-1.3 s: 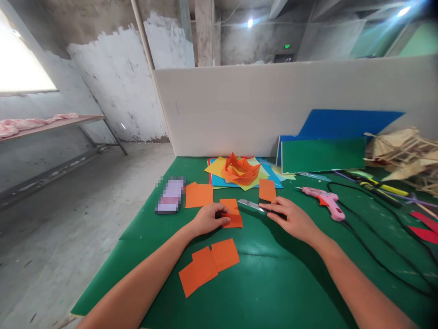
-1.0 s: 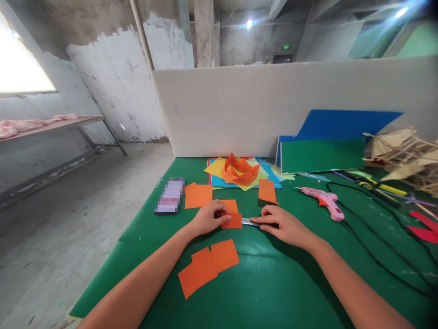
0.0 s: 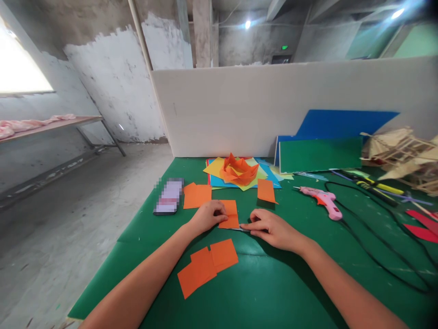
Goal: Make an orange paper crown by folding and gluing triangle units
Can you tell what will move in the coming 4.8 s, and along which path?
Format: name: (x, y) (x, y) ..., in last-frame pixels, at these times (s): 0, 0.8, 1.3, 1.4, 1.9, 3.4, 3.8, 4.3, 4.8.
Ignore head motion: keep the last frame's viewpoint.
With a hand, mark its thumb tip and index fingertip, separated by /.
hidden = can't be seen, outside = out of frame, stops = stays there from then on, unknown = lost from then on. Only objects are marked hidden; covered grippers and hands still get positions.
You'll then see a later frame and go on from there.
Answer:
yellow utility knife: (255, 231) (266, 213) (290, 226) stops
orange paper square: (229, 214) (228, 214) (229, 212) (228, 208) (215, 199) stops
folded orange paper piece: (266, 191) (266, 191) (266, 191) (266, 191) (265, 187) (237, 214) (237, 203) stops
left hand: (229, 218)/(225, 220) (227, 215)/(223, 216) (232, 226)/(234, 230) (234, 232)/(242, 226) (227, 221)/(225, 204) (237, 221)/(235, 217) (235, 218)/(225, 194) (239, 223)/(225, 228) (238, 225)/(232, 228)
right hand: (251, 232)/(240, 227) (271, 216)/(260, 212) (277, 206)/(272, 206) (275, 207)/(269, 206) (273, 204)/(267, 195) (244, 218)/(242, 209) (244, 216)/(245, 221) (241, 219)/(242, 222) (239, 223)/(238, 222)

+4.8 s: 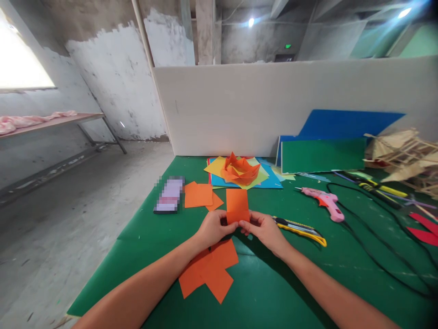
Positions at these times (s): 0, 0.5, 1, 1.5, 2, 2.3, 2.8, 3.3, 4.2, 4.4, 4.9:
yellow utility knife: (291, 227) (291, 227) (291, 227) (291, 227) (291, 227) (291, 227) (273, 217) (268, 215) (268, 222) (267, 223) (261, 230)
left hand: (239, 225)/(232, 228) (238, 227)/(231, 230) (234, 223)/(227, 226) (233, 224)/(225, 227) (226, 211)/(225, 212) (232, 222)/(236, 210) (227, 217)/(230, 212) (228, 220)/(232, 215) (226, 215)/(234, 220) stops
right hand: (240, 223)/(239, 222) (239, 227)/(238, 226) (241, 224)/(240, 224) (246, 222)/(248, 225) (252, 221)/(250, 223) (246, 223)/(246, 224) (266, 218)/(261, 210) (265, 217)/(254, 210) (254, 222)/(245, 219) (254, 223)/(245, 220) (257, 230)/(248, 227)

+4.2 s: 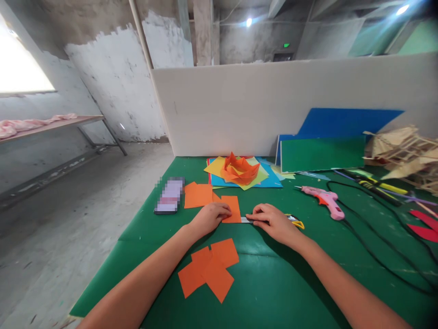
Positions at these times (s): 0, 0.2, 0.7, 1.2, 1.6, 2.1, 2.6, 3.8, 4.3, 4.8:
yellow utility knife: (267, 221) (267, 222) (260, 229) (262, 221) (264, 226) (260, 228) (265, 217) (298, 210) stops
folded orange paper piece: (231, 209) (231, 210) (231, 209) (231, 210) (231, 210) (232, 210) (231, 209) (239, 209) (241, 209) (243, 212)
pile of orange paper squares: (208, 266) (208, 266) (208, 266) (208, 266) (208, 266) (208, 266) (208, 266) (208, 266) (208, 266) (209, 235)
left hand: (226, 215)/(234, 219) (228, 215)/(235, 220) (227, 216)/(234, 221) (223, 215)/(231, 216) (223, 214)/(232, 216) (224, 213)/(233, 217) (227, 214)/(233, 214) (215, 199)/(216, 195) (234, 236)/(241, 234) (207, 259)/(224, 241)
right hand: (253, 221)/(245, 218) (254, 222)/(245, 219) (257, 229)/(248, 226) (261, 222)/(252, 218) (250, 224)/(240, 221) (247, 226)/(239, 224) (264, 218)/(254, 213) (245, 228)/(240, 208) (246, 226)/(240, 210) (244, 227)/(239, 206)

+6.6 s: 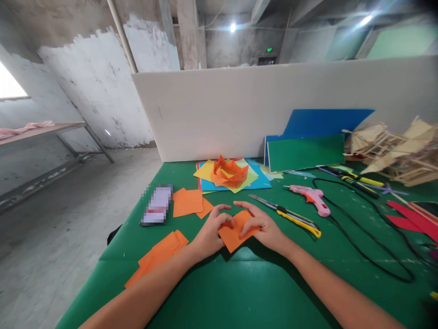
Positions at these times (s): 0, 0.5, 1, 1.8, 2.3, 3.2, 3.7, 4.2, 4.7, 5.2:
folded orange paper piece: (236, 230) (235, 216) (236, 221) (238, 224) (237, 225) (237, 226) (233, 224) (227, 220) stops
left hand: (234, 236)/(232, 229) (216, 228)/(232, 218) (236, 232)/(234, 223) (233, 227)/(232, 223) (232, 224)/(234, 221) (231, 224)/(237, 222) (235, 228)/(235, 219) (230, 222)/(226, 205) (230, 217)/(226, 202) (229, 219)/(227, 207)
right hand: (249, 227)/(240, 237) (249, 221)/(237, 208) (240, 228)/(237, 226) (241, 221)/(241, 216) (241, 220)/(243, 220) (241, 221)/(244, 223) (239, 219)/(242, 221) (238, 215)/(239, 219) stops

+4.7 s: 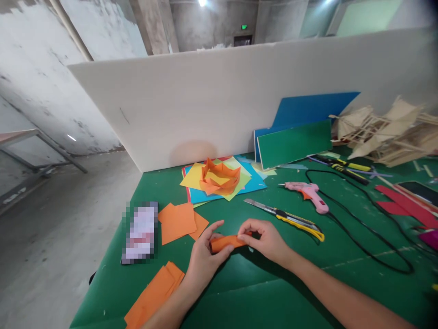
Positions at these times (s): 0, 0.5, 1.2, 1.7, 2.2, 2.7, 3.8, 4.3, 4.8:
folded orange paper piece: (227, 242) (227, 244) (233, 247) (236, 249) (237, 251) (237, 247) (238, 250) (231, 247) (231, 250)
left hand: (231, 245)/(223, 222) (230, 246)/(225, 229) (231, 254)/(229, 236) (232, 255)/(231, 237) (233, 259)/(230, 239) (230, 255)/(227, 238) (235, 263)/(220, 232) (232, 258)/(226, 241) (232, 256)/(225, 239)
right hand: (239, 237)/(241, 239) (238, 238)/(240, 242) (237, 253)/(236, 235) (239, 254)/(238, 234) (240, 258)/(239, 237) (241, 253)/(242, 233) (240, 258)/(242, 234) (249, 245)/(252, 222) (244, 253)/(236, 244)

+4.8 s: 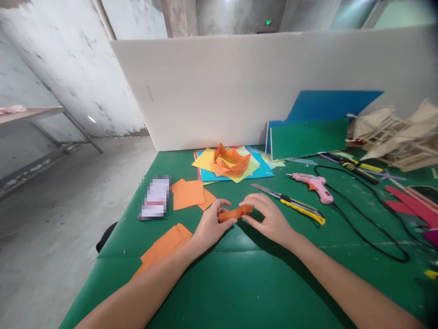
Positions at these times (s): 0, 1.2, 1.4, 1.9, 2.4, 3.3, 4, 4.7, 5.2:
left hand: (235, 219)/(230, 206) (235, 221)/(231, 206) (230, 219)/(234, 211) (227, 218)/(236, 219) (231, 220)/(236, 220) (229, 225)/(234, 221) (229, 228)/(234, 222) (222, 226)/(234, 228) (223, 229)/(234, 231)
right hand: (247, 216)/(240, 207) (252, 210)/(248, 215) (246, 218)/(244, 219) (237, 239)/(234, 230) (237, 228)/(237, 231) (237, 225)/(244, 229) (238, 225)/(243, 227) (242, 226)/(235, 228) (243, 230)/(236, 231)

